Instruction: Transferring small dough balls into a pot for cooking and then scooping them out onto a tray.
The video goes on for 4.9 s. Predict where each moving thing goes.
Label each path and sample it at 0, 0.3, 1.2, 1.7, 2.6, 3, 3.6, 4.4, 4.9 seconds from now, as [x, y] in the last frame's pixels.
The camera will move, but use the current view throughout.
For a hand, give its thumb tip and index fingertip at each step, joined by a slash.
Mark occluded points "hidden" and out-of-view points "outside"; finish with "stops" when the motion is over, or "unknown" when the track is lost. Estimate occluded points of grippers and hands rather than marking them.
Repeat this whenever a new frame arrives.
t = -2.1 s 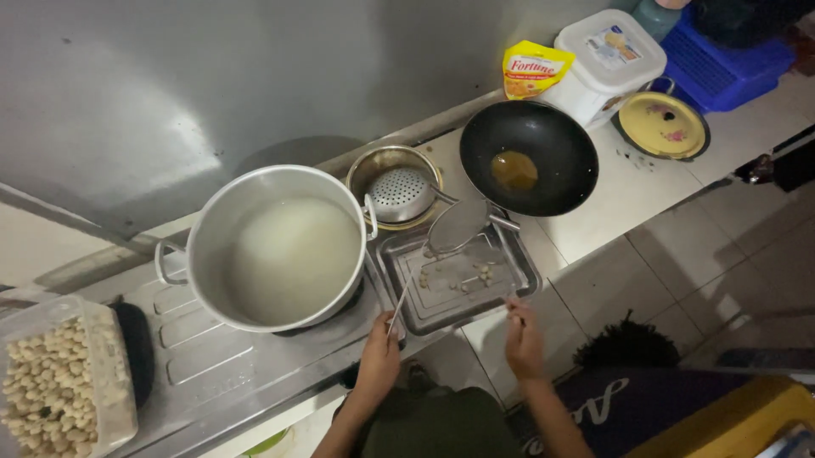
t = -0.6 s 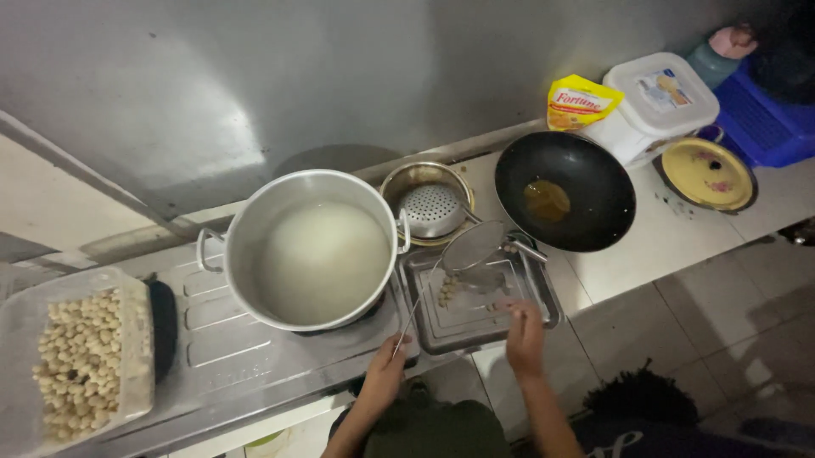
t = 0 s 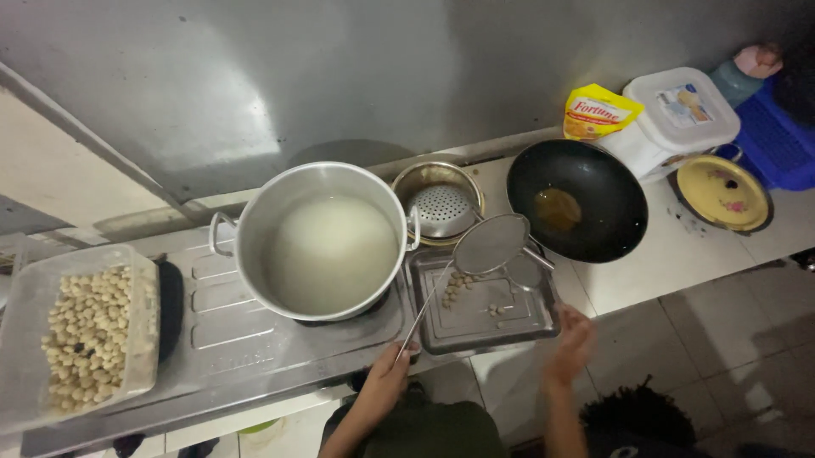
large mesh strainer: [489, 246] [498, 222] [246, 191] [224, 186] [217, 188] [225, 192] [254, 218] [249, 227] [230, 215]
small mesh strainer: [523, 270] [562, 264] [402, 221] [310, 234] [310, 223] [281, 214] [312, 227] [263, 191] [317, 237]
small dough ball: hidden hidden hidden hidden [313, 211] [283, 200] [314, 214] [249, 246] [223, 230]
left hand: [407, 355]/[417, 350] [397, 360]/[412, 357] [204, 390]/[238, 366] [177, 385]/[210, 365] [193, 388]/[216, 364] [200, 383]/[224, 360] [228, 384]/[252, 364] [235, 392]/[256, 371] [216, 380]/[237, 361]
right hand: [583, 323]/[568, 312] [679, 350]/[652, 337] [578, 312]/[553, 296] [436, 245]/[426, 249] [384, 211]/[376, 216] [353, 242]/[347, 247] [408, 262]/[396, 269] [351, 269]/[342, 274] [414, 262]/[396, 274]

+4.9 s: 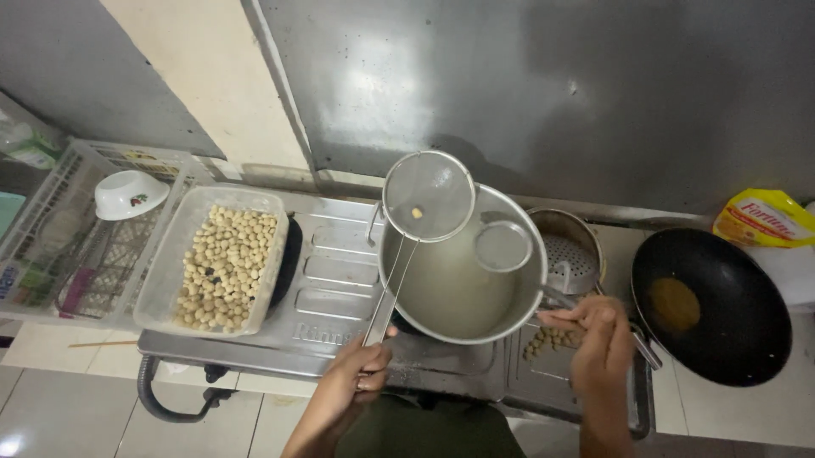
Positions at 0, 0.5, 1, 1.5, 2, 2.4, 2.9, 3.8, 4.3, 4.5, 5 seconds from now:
large mesh strainer: [428, 201] [433, 187] [423, 191] [425, 192] [432, 204] [435, 214] [430, 218] [428, 205] stops
small mesh strainer: [503, 247] [451, 262] [456, 233] [468, 220] [506, 237] [474, 209] [472, 190] [478, 269] [487, 283] [489, 285] [496, 283]
small dough ball: [416, 212] [427, 195] [416, 198] [418, 200] [426, 212] [433, 221] [424, 226] [421, 214] stops
small dough ball: hidden hidden hidden hidden [497, 219] [458, 193] [432, 238] [435, 226] stops
small dough ball: hidden hidden hidden [476, 206] [517, 221] [479, 187] [435, 225] [431, 212] stops
small dough ball: hidden hidden hidden hidden hidden hidden hidden hidden hidden [499, 293] [512, 273]
small dough ball: hidden hidden hidden hidden hidden hidden hidden hidden hidden [503, 302] [513, 284]
left hand: [375, 347]/[392, 335] [380, 338]/[397, 322] [379, 343]/[396, 325] [379, 342]/[395, 325] [387, 345]/[403, 332] [395, 352]/[412, 338] [392, 357]/[408, 341] stops
right hand: [611, 307]/[576, 309] [531, 260]/[510, 273] [513, 243]/[495, 255] [528, 266]/[513, 274] [605, 297]/[574, 308] [564, 274]/[537, 282] [530, 275]/[512, 277] [565, 333]/[539, 338] [531, 338]/[513, 345] [523, 342]/[507, 348] [519, 362]/[496, 367]

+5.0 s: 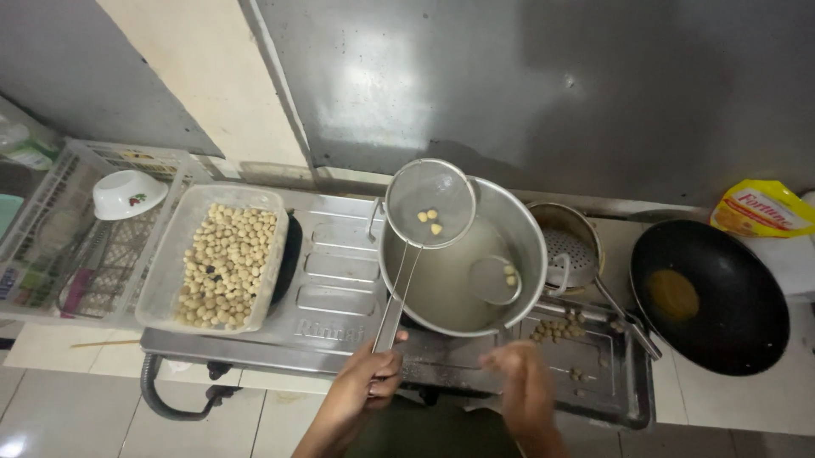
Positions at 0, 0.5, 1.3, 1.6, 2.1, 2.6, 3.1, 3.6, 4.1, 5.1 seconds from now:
small mesh strainer: [494, 280] [500, 251] [461, 209] [446, 202] [472, 180] [501, 241] [464, 286] [464, 245] [487, 230] [447, 211]
small dough ball: [509, 270] [498, 254] [460, 220] hidden hidden hidden hidden hidden hidden hidden
small dough ball: [511, 280] [501, 264] [453, 229] hidden hidden hidden hidden hidden hidden hidden
small dough ball: hidden hidden hidden hidden hidden hidden hidden [465, 228] [479, 219] [433, 229]
right hand: [518, 358]/[496, 364] [553, 359]/[538, 370] [505, 308]/[497, 309] [513, 297]/[502, 284] [590, 301]/[569, 292] [656, 297]/[635, 296] [541, 271]/[538, 276] [514, 265]/[522, 273] [561, 282]/[571, 288] [525, 265]/[521, 253]

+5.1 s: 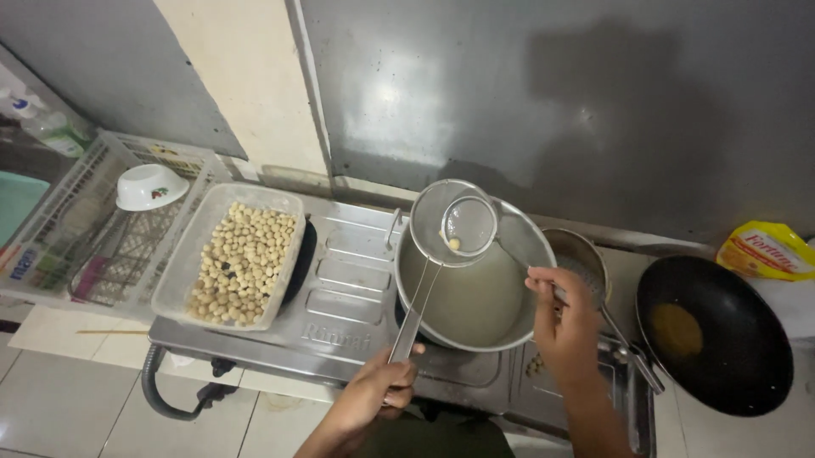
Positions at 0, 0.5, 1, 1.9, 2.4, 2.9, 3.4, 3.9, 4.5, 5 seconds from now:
large mesh strainer: [450, 226] [455, 227] [448, 218] [448, 218] [447, 222] [448, 220] [444, 223] [448, 227] [449, 219] [461, 211]
small mesh strainer: [470, 226] [463, 217] [517, 246] [479, 284] [507, 251] [523, 234] [477, 207] [452, 203] [465, 195] [541, 208]
small dough ball: hidden hidden hidden hidden [515, 240] [525, 227] hidden hidden hidden hidden
right hand: [542, 283]/[539, 271] [525, 302]/[518, 289] [637, 316]/[649, 307] [540, 306]/[540, 305] [552, 310]/[556, 303] [594, 309]/[596, 300] [520, 295]/[524, 284] [532, 297]/[535, 283] [565, 292]/[568, 278] [630, 332]/[623, 325]

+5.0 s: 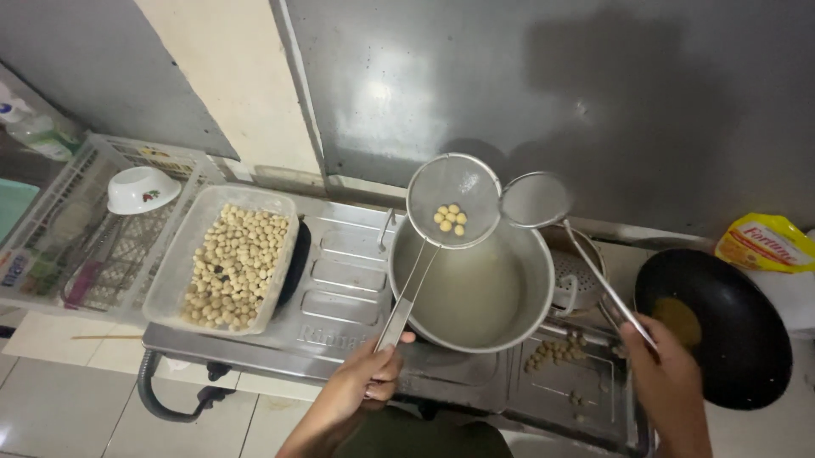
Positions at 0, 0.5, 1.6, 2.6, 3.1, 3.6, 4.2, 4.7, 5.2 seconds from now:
small mesh strainer: [535, 201] [477, 266] [494, 246] [505, 240] [474, 195] [479, 192] [544, 241] [485, 291] [457, 262]
small dough ball: hidden hidden [498, 230] [513, 230] [476, 200] [426, 212] [429, 209] [427, 209] [418, 207]
right hand: [626, 325]/[619, 318] [583, 306]/[571, 324] [552, 292]/[541, 310] [625, 304]/[611, 334] [539, 281]/[538, 284] [558, 290]/[552, 295] [678, 338]/[662, 340] [553, 322]/[557, 329] [504, 276]/[517, 282]

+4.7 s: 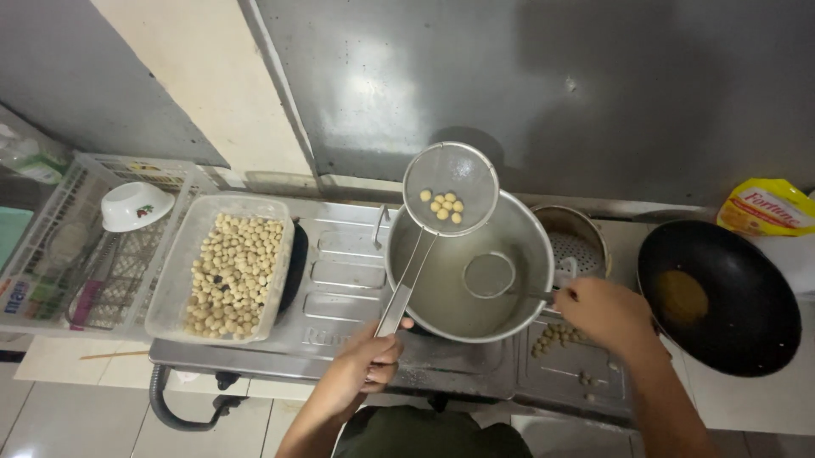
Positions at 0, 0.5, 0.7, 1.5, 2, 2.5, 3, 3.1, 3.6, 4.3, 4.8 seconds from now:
large mesh strainer: [450, 193] [441, 191] [438, 191] [439, 195] [444, 208] [448, 212] [448, 211] [449, 208] [437, 190] stops
small mesh strainer: [489, 275] [460, 248] [457, 239] [506, 244] [503, 205] [470, 177] [458, 172] [458, 169] [546, 176] [519, 224] [545, 171]
small dough ball: hidden hidden hidden [494, 231] [489, 195] [453, 197] hidden hidden hidden hidden hidden
right hand: [560, 300]/[564, 307] [507, 258]/[520, 263] [509, 256]/[516, 269] [616, 290]/[614, 303] [615, 255]/[613, 262] [547, 242]/[558, 246] [534, 259]/[542, 255] [541, 261]/[546, 257] [654, 281]/[638, 286] [607, 295]/[604, 306] [611, 286]/[616, 288]

